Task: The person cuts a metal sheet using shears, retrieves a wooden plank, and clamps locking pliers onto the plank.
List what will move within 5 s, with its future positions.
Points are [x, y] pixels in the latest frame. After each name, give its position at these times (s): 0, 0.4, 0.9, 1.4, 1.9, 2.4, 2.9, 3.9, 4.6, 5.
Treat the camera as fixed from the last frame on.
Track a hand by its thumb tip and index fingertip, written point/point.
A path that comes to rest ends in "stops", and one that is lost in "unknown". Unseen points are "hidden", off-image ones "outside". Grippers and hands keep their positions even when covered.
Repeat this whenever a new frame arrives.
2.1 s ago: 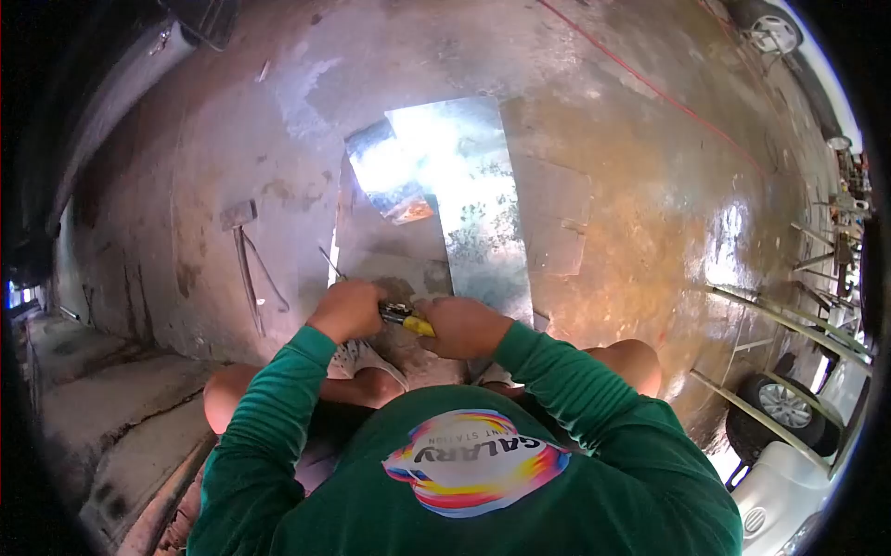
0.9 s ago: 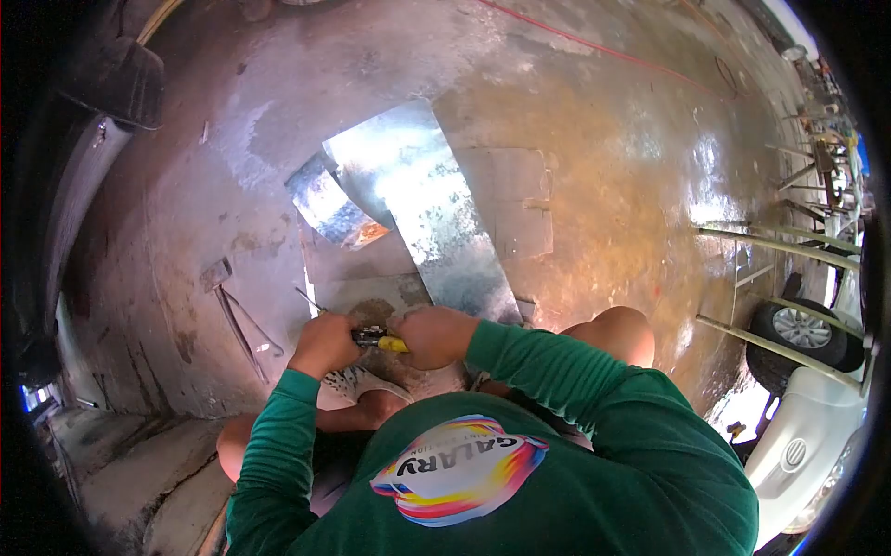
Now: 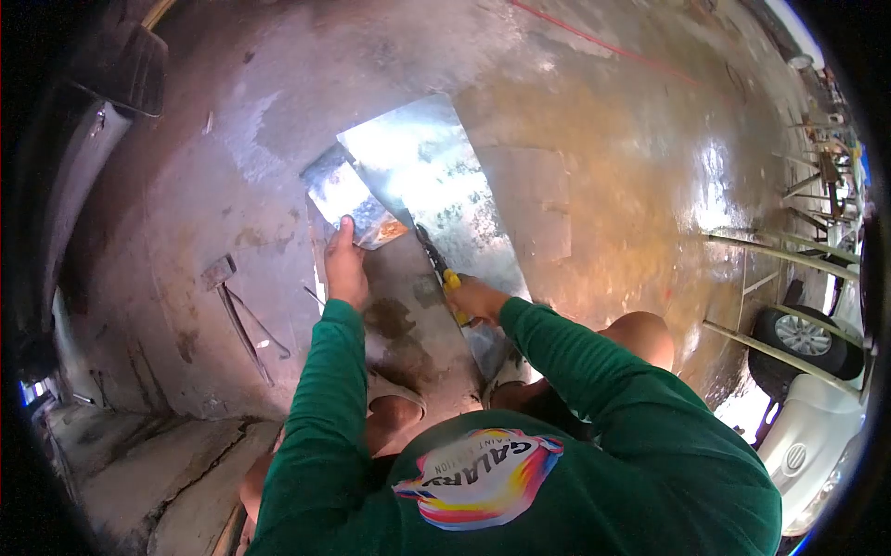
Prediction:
yellow-handled metal shears: [443, 268] [425, 245] [408, 233] [414, 236] [416, 239] [410, 239] [411, 232] [413, 234] [414, 238] [407, 231]
small rust-stained metal sheet piece: [352, 199] [350, 188] [342, 176] [347, 179] [347, 179] [339, 179] [347, 179] [345, 181] [345, 181] [341, 174]
left hand: [343, 219]/[355, 213] [325, 182]/[339, 186] [307, 156]/[320, 157] [317, 157]/[330, 162] [322, 165]/[336, 171] [304, 158]/[319, 160] [315, 160]/[328, 165] [408, 251]/[425, 253] [421, 264]/[428, 264] [348, 205]/[351, 208]
right hand: [447, 299]/[450, 299] [426, 272]/[424, 265] [397, 266]/[395, 267] [413, 259]/[423, 248] [412, 257]/[424, 258] [407, 259]/[419, 260] [409, 251]/[418, 255] [409, 258]/[424, 265] [409, 264]/[426, 266] [402, 262]/[412, 271]

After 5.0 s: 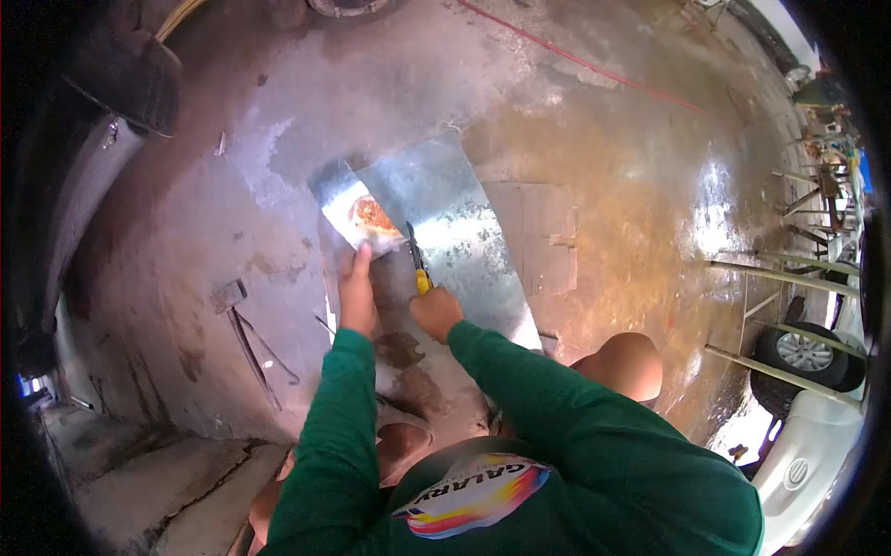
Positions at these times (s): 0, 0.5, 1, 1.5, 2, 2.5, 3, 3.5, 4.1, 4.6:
left hand: [365, 245]/[366, 245] [357, 211]/[372, 214] [357, 216]/[371, 217] [343, 207]/[361, 215] [342, 212]/[359, 218] [342, 205]/[359, 214] [343, 205]/[361, 214] [332, 196]/[349, 204] [331, 195]/[353, 203] [340, 199]/[356, 207]
right hand: [416, 299]/[425, 307] [420, 297]/[424, 299] [424, 291]/[437, 292] [420, 286]/[428, 294] [418, 284]/[436, 288] [412, 288]/[421, 296] [419, 287]/[431, 290] [417, 286]/[423, 290] [412, 281]/[422, 284] [421, 278]/[430, 279]

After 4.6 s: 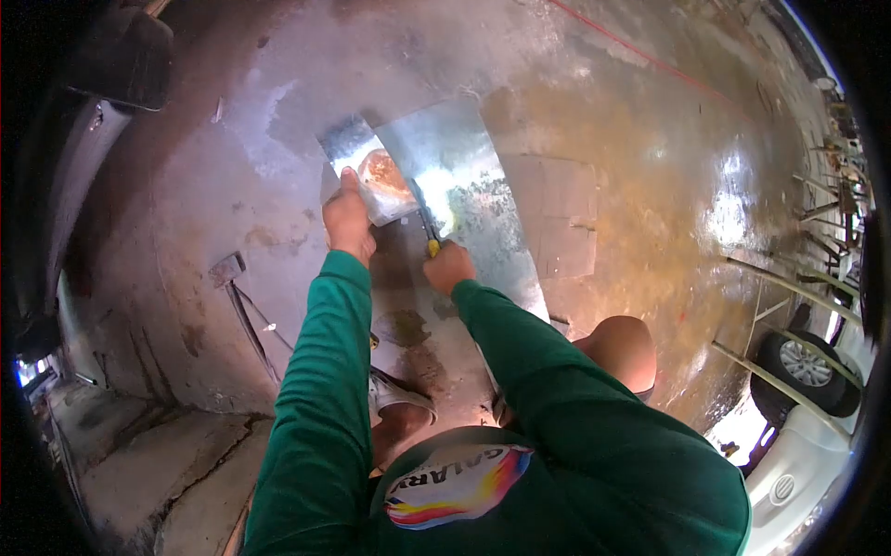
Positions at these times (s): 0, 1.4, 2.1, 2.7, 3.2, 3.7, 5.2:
yellow-handled metal shears: [430, 234] [421, 215] [429, 218] [425, 215] [422, 205] [424, 201] [424, 194]
small rust-stained metal sheet piece: [368, 171] [352, 164] [358, 165] [359, 167] [351, 162] [357, 176] [351, 149]
left hand: [344, 171]/[362, 178] [314, 149]/[336, 157] [325, 149]/[344, 158] [327, 147]/[346, 157] [315, 150]/[336, 157] [374, 210]/[372, 211] [334, 127]/[338, 135]
right hand: [431, 256]/[440, 256] [415, 239]/[418, 246] [427, 236]/[440, 239] [422, 231]/[431, 233] [414, 236]/[419, 240] [420, 227]/[426, 225] [407, 210]/[422, 216]

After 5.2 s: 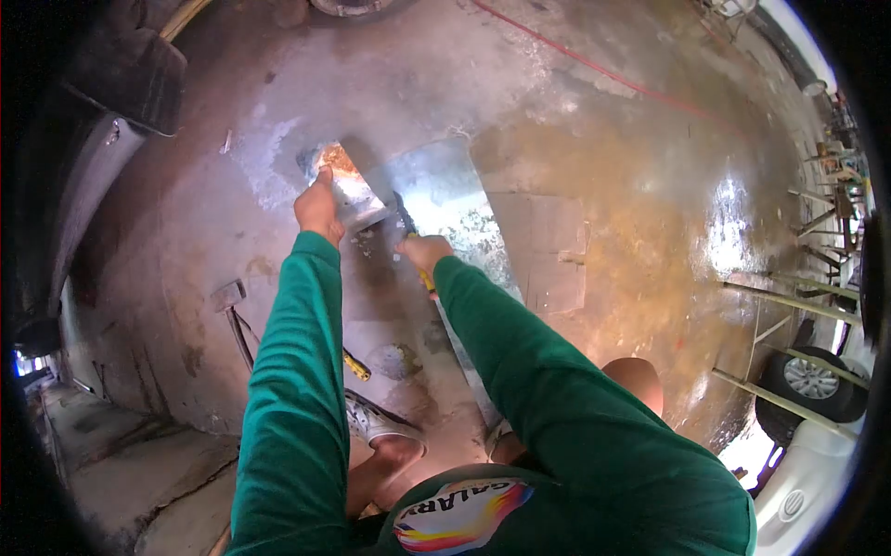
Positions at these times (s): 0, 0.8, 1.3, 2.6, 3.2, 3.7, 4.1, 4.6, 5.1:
yellow-handled metal shears: [412, 232] [406, 237] [409, 242] [402, 217] [401, 222] [405, 228] [396, 219] stops
small rust-stained metal sheet piece: [344, 188] [350, 184] [336, 185] [326, 170] [330, 176] [334, 181] [313, 169] [322, 175] [307, 172]
left hand: [327, 166]/[332, 174] [336, 160]/[333, 180] [316, 166]/[322, 171] [302, 144]/[311, 148] [307, 152]/[316, 163] [315, 156]/[323, 164] [282, 141]/[295, 144] [300, 154]/[308, 162] [276, 143]/[288, 149]
right hand: [395, 246]/[410, 253] [403, 258]/[412, 262] [406, 263]/[418, 263] [391, 233]/[394, 240] [388, 251]/[395, 256] [402, 250]/[418, 252] [391, 251]/[401, 247] [390, 242]/[403, 242] [388, 245]/[398, 248]

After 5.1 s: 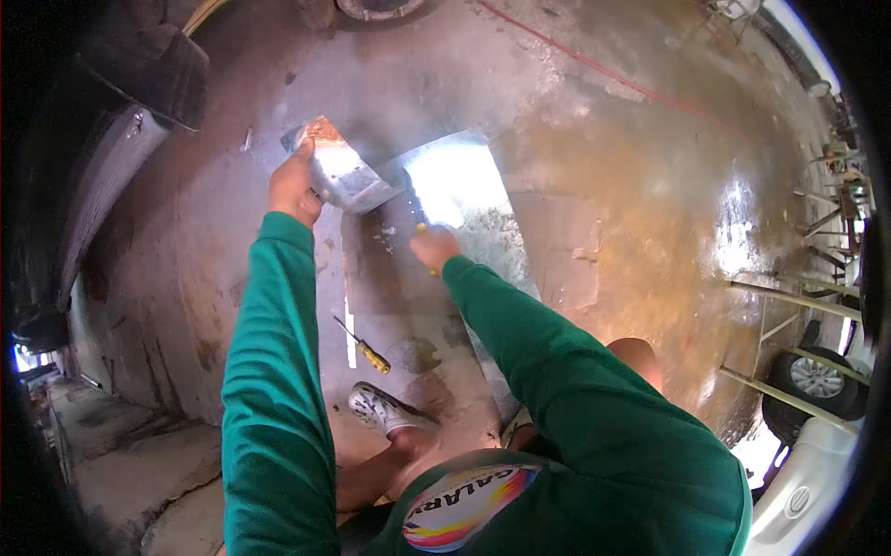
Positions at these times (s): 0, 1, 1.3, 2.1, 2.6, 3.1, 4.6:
yellow-handled metal shears: [419, 220] [416, 218] [422, 211] [416, 212] [417, 213] [411, 212] [426, 314]
small rust-stained metal sheet piece: [338, 167] [333, 166] [327, 170] [341, 160] [327, 160] [338, 155] [282, 322]
left hand: [310, 138]/[320, 145] [302, 133]/[313, 140] [293, 140]/[306, 145] [313, 129]/[325, 137] [295, 126]/[304, 134] [308, 117]/[318, 126] [245, 291]/[256, 298]
right hand: [412, 240]/[421, 244] [412, 242]/[416, 244] [406, 227]/[407, 231] [402, 239]/[408, 243] [406, 228]/[409, 237] [403, 229]/[413, 234] [439, 351]/[437, 295]

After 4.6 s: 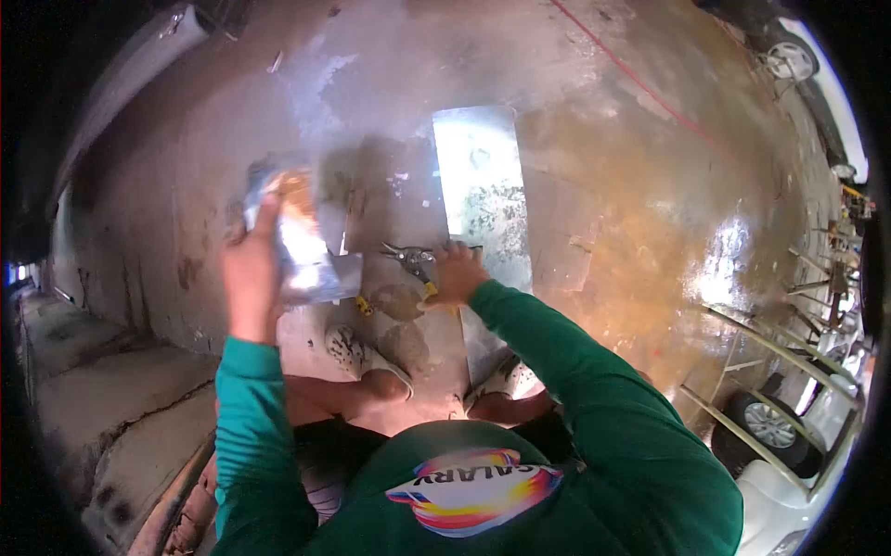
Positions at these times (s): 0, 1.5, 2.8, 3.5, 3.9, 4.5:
right hand: [431, 300]/[440, 246] [788, 460]/[780, 440] outside [776, 506]/[776, 495] [749, 505]/[748, 497] outside

